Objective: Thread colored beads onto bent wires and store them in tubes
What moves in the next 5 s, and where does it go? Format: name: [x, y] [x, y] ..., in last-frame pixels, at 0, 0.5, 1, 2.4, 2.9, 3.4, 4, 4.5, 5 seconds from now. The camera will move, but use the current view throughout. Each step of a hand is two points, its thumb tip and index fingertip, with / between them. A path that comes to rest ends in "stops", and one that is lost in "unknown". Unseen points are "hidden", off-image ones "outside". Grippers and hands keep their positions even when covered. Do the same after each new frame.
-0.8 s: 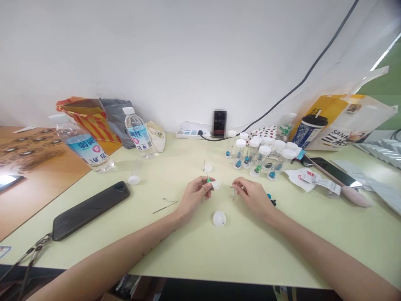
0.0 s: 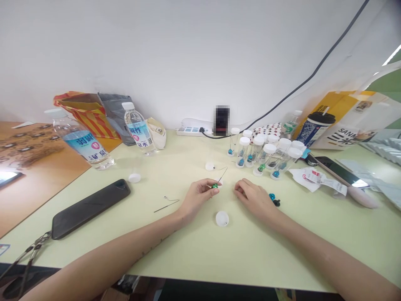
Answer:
bent wire with green beads: [216, 184] [219, 192] [222, 189] [238, 172] [230, 178] [223, 180] [211, 177] [201, 175] [203, 174]
left hand: [221, 189]/[221, 187] [223, 197]/[224, 190] [222, 188]/[219, 187] [212, 180]/[222, 168] [214, 180]/[222, 168] [216, 181]/[223, 170] [219, 188]/[229, 180] [208, 174]/[211, 160] [210, 178]/[215, 167]
right hand: [238, 191]/[238, 194] [237, 192]/[229, 189] [237, 189]/[230, 181] [261, 172]/[258, 169] [254, 178]/[248, 172] [245, 186]/[235, 179] [233, 202]/[221, 190] [245, 181]/[243, 178] [242, 186]/[242, 192]

